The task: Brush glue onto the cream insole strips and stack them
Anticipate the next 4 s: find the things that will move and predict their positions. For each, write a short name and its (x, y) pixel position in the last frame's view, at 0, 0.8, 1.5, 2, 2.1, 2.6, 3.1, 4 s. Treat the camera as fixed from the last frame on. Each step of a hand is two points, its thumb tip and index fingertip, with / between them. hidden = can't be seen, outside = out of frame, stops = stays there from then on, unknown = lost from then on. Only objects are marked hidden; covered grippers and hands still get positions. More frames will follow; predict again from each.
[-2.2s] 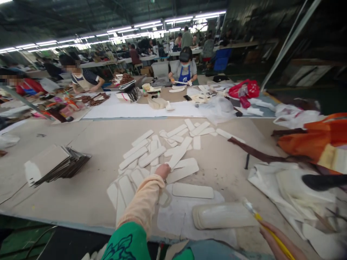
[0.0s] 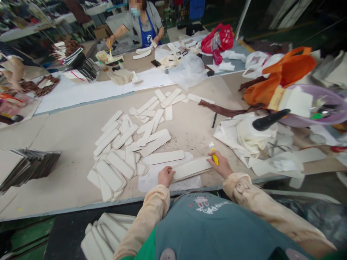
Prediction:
yellow-handled glue brush: (214, 155) (215, 155) (199, 165) (212, 162) (216, 161) (212, 162) (210, 161) (205, 163)
larger beige insole strip: (192, 170) (192, 170) (192, 170) (192, 170) (192, 169) (192, 170) (182, 160) (171, 162)
cream insole strip: (192, 168) (192, 168) (188, 168) (190, 168) (191, 168) (190, 169) (182, 157) (172, 159)
left hand: (173, 172)/(172, 169) (173, 171)/(172, 169) (173, 171)/(172, 169) (173, 171)/(171, 169) (173, 171)/(171, 170) (186, 164)/(181, 161) (156, 141)/(154, 137) (149, 149)/(150, 144)
right hand: (209, 159)/(210, 156) (211, 159)/(211, 155) (198, 171)/(196, 168) (208, 169)/(208, 164) (212, 167)/(212, 162) (207, 169)/(208, 164) (201, 167)/(206, 162) (194, 171)/(201, 165)

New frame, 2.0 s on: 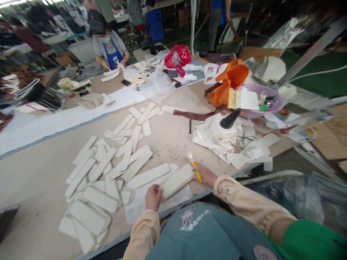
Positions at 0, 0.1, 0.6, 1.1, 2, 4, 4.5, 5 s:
yellow-handled glue brush: (195, 169) (199, 167) (192, 171) (187, 173) (182, 178) (195, 168) (201, 167) (219, 163)
larger beige insole strip: (178, 181) (178, 181) (174, 187) (159, 181) (151, 184) (89, 179) stops
cream insole strip: (178, 181) (178, 181) (174, 184) (162, 173) (154, 177) (90, 178) stops
left hand: (161, 190)/(159, 188) (160, 190)/(158, 189) (164, 183)/(159, 180) (121, 172)/(122, 166) (121, 179)/(122, 173) (103, 179)/(100, 178) (159, 200)/(157, 194) (162, 202)/(152, 191)
right hand: (193, 177)/(192, 172) (196, 174)/(195, 169) (188, 180)/(189, 174) (180, 182)/(184, 175) (173, 189)/(179, 180) (189, 171)/(192, 168) (197, 171)/(198, 168) (215, 166)/(214, 161)

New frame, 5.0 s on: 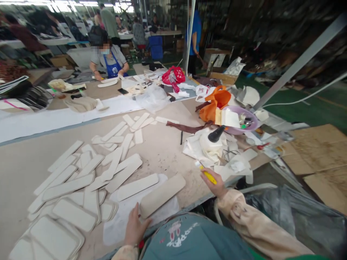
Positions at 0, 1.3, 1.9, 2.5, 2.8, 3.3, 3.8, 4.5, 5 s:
yellow-handled glue brush: (207, 174) (225, 164) (224, 163) (228, 169) (194, 184) (159, 201) (165, 196) (189, 180) (159, 206)
right hand: (203, 176)/(202, 172) (223, 165)/(218, 164) (224, 163)/(219, 163) (224, 171)/(221, 165) (191, 184)/(188, 184) (155, 204)/(155, 204) (161, 198)/(161, 198) (185, 182)/(184, 181) (156, 209)/(155, 210)

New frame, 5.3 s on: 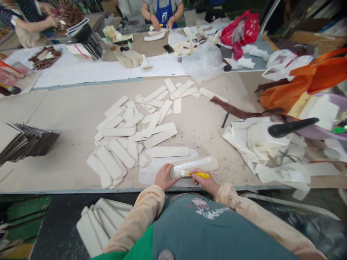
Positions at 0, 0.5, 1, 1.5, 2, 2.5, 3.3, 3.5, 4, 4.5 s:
yellow-handled glue brush: (196, 174) (226, 169) (240, 168) (243, 172) (238, 166) (232, 166) (218, 159) (217, 158) (216, 156) (213, 157)
cream insole strip: (170, 152) (170, 152) (170, 152) (172, 152) (160, 137) (200, 180) (193, 167) stops
left hand: (176, 179)/(173, 165) (176, 179)/(173, 165) (176, 180)/(172, 164) (163, 159)/(164, 156) (160, 150)/(162, 151) (187, 178)/(189, 180) (172, 170)/(170, 168) stops
right hand: (193, 175)/(191, 175) (221, 169)/(218, 168) (236, 168)/(232, 166) (237, 170)/(234, 166) (235, 167)/(233, 161) (223, 169)/(230, 166) (211, 161)/(213, 160) (210, 161)/(212, 160) (210, 159)/(211, 158) (208, 161)/(208, 160)

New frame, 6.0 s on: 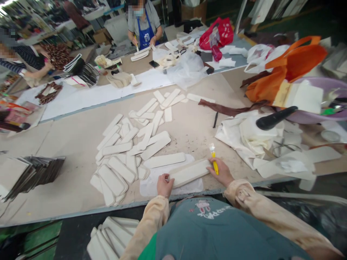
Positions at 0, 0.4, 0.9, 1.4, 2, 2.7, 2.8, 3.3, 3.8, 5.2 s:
yellow-handled glue brush: (214, 160) (216, 160) (218, 135) (222, 99) (204, 104) (204, 104) (205, 105) (203, 106) (178, 123) hidden
larger beige insole strip: (189, 173) (190, 174) (195, 165) (195, 162) (183, 163) (186, 165) (187, 165) (186, 162) (173, 167) hidden
cream insole strip: (189, 173) (190, 173) (196, 161) (194, 155) (185, 155) (187, 158) (188, 159) (187, 157) (176, 162) hidden
left hand: (172, 179)/(168, 176) (172, 180)/(170, 175) (181, 179)/(181, 167) (187, 179)/(194, 172) (181, 191)/(187, 179) (184, 192)/(189, 180) (186, 196)/(189, 177) (191, 200)/(190, 180) (167, 177)/(172, 165) unknown
right hand: (209, 168)/(211, 163) (209, 165)/(212, 160) (207, 149)/(215, 136) (204, 108)/(217, 100) (188, 117)/(201, 105) (189, 119)/(200, 108) (189, 119)/(199, 108) (187, 121)/(198, 109) (165, 139)/(174, 125) unknown

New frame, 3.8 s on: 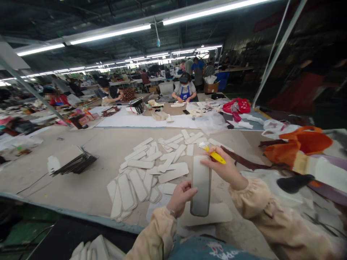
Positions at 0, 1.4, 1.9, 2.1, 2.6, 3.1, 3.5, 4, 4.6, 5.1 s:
yellow-handled glue brush: (214, 153) hidden (211, 184) (220, 200) (211, 215) (207, 213) (239, 214) (215, 217) (224, 219) (244, 215)
larger beige insole strip: (201, 186) hidden (114, 189) stops
cream insole strip: (201, 185) hidden (114, 188) stops
larger beige insole strip: (207, 217) (207, 217) (207, 217) (207, 217) (207, 209) (208, 207) stops

